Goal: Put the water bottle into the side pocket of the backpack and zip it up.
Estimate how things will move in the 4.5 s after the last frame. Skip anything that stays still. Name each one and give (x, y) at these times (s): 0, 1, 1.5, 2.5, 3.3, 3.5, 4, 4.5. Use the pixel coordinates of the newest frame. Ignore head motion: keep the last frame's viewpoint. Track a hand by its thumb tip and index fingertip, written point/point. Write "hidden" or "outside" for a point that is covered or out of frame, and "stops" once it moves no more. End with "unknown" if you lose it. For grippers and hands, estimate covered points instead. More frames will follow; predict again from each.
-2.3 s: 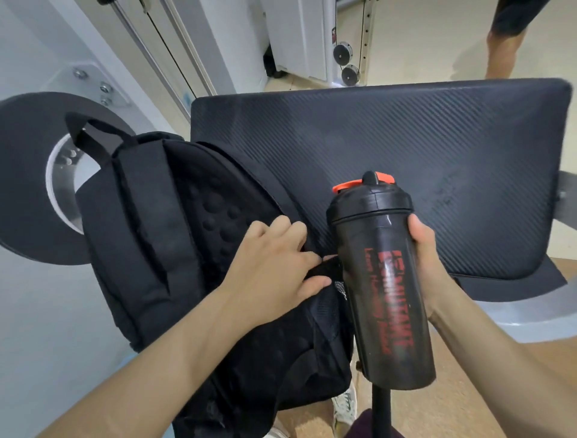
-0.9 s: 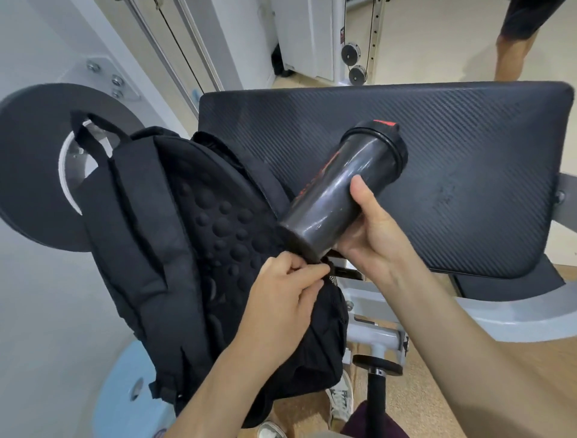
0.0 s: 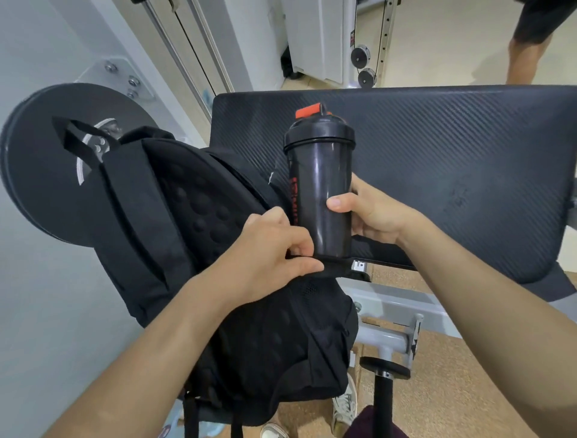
black shaker bottle with orange cap: (321, 191) (317, 225) (310, 237) (318, 253) (309, 238) (308, 242) (312, 249) (317, 247)
left hand: (322, 266)/(309, 263) (314, 277)/(305, 285) (302, 257)/(292, 263) (307, 239)/(300, 247) (279, 240)/(277, 240) (274, 242)/(275, 240) (280, 239)/(282, 235) (312, 244)/(302, 205)
right hand: (322, 206)/(310, 180) (309, 241)/(318, 203) (316, 226)/(308, 222) (314, 202)/(315, 171) (350, 219)/(335, 221) (343, 216)/(329, 217) (300, 244)/(294, 203) (296, 266)/(309, 197)

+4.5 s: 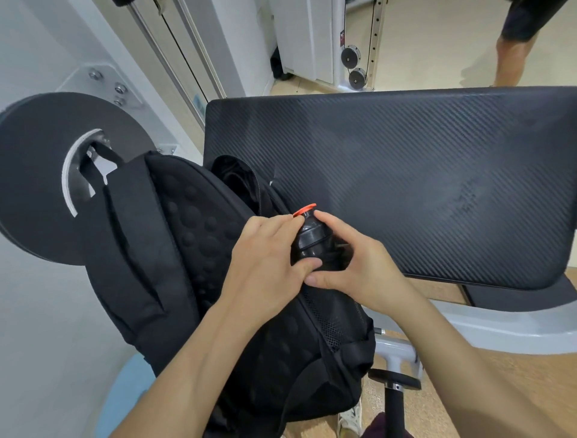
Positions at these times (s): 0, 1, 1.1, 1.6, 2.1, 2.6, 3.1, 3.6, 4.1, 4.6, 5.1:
black shaker bottle with orange cap: (325, 264) (337, 264) (333, 268) (329, 267) (328, 279) (334, 264) (303, 282) (303, 282) (303, 282) hidden hidden
black Adidas backpack: (225, 294) (230, 296) (228, 298) (219, 304) (218, 328) (249, 321) (196, 388) (146, 386) (208, 323) (204, 311) (190, 301)
left hand: (319, 259)/(305, 218) (279, 243)/(272, 248) (281, 252)/(267, 260) (271, 340)/(279, 347) (278, 308)/(289, 291) (257, 424)/(223, 388) outside (72, 405)/(39, 313) (130, 323)/(117, 292) (157, 315)/(154, 308) (152, 323)/(149, 312)
right hand: (303, 283)/(313, 209) (314, 255)/(312, 216) (319, 254)/(306, 228) (310, 277)/(306, 249) (308, 299)/(308, 251) (319, 281)/(315, 234) (252, 350)/(215, 296) (162, 237)/(144, 243) (123, 284)/(139, 273) (98, 323)/(151, 300) (108, 264)/(118, 278)

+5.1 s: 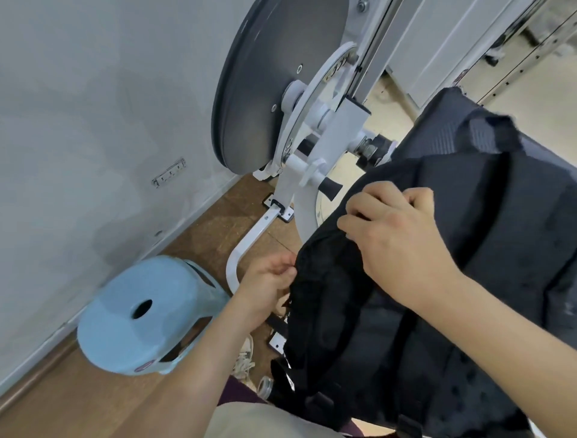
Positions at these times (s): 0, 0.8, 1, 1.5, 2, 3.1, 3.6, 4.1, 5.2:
black Adidas backpack: (433, 303) (430, 291) (432, 291) (444, 295) (435, 296) (426, 287) (425, 283) (444, 283) outside
left hand: (295, 274)/(308, 266) (314, 270)/(306, 256) (313, 265)/(308, 258) (320, 242)/(322, 234) (293, 249)/(296, 232) (290, 239)/(290, 230) (276, 210)/(279, 197) (301, 241)/(308, 238) outside
right hand: (363, 216)/(352, 232) (323, 268)/(325, 261) (327, 256)/(329, 252) (320, 219)/(320, 204) (319, 238)/(305, 242) (309, 220)/(292, 223) (287, 217)/(306, 225) (371, 185)/(386, 188) (561, 239)/outside

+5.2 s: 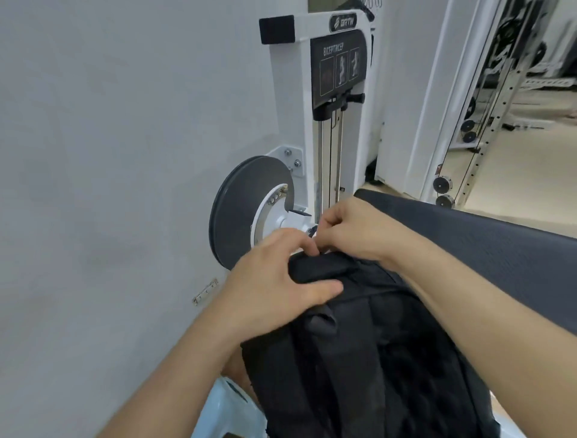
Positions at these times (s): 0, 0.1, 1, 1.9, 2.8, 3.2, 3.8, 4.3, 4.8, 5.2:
black Adidas backpack: (370, 352) (374, 379) (382, 403) (368, 380) (389, 375) (386, 386) (199, 377) outside outside (88, 379)
left hand: (338, 277)/(318, 259) (344, 314)/(319, 291) (267, 329)/(276, 322) (379, 306)/(377, 298) (447, 308)/(441, 308) (350, 345)/(371, 281) (104, 311)/(106, 290) outside outside (33, 407)/(45, 397)
right hand: (313, 243)/(323, 250) (314, 256)/(326, 266) (416, 303)/(431, 322) (417, 315)/(421, 338) (448, 336)/(455, 316) (409, 320)/(417, 331) (214, 302)/(214, 302) outside/(28, 334) (61, 389)/(50, 370) (96, 379)/(93, 374)

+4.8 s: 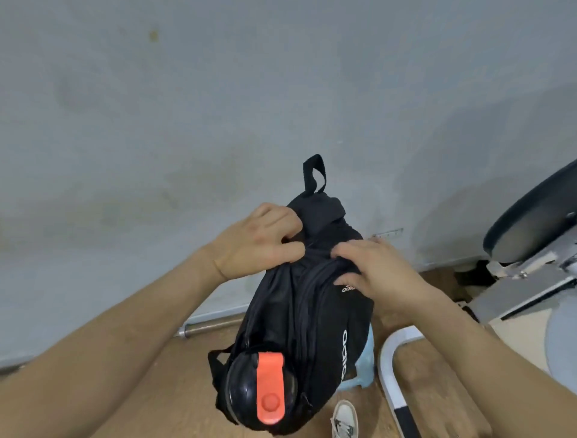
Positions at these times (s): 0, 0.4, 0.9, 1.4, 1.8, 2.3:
black Adidas backpack: (302, 316) (324, 269) (308, 273) (312, 270) (321, 283) (320, 275)
left hand: (296, 247)/(287, 246) (282, 262)/(294, 261) (296, 283)/(288, 252) (296, 264)/(282, 242) (310, 284)/(300, 262) (302, 277)/(294, 256)
right hand: (332, 278)/(327, 255) (329, 273)/(327, 268) (323, 268)/(319, 239) (336, 245)/(336, 243) (343, 260)/(341, 241) (346, 258)/(343, 235)

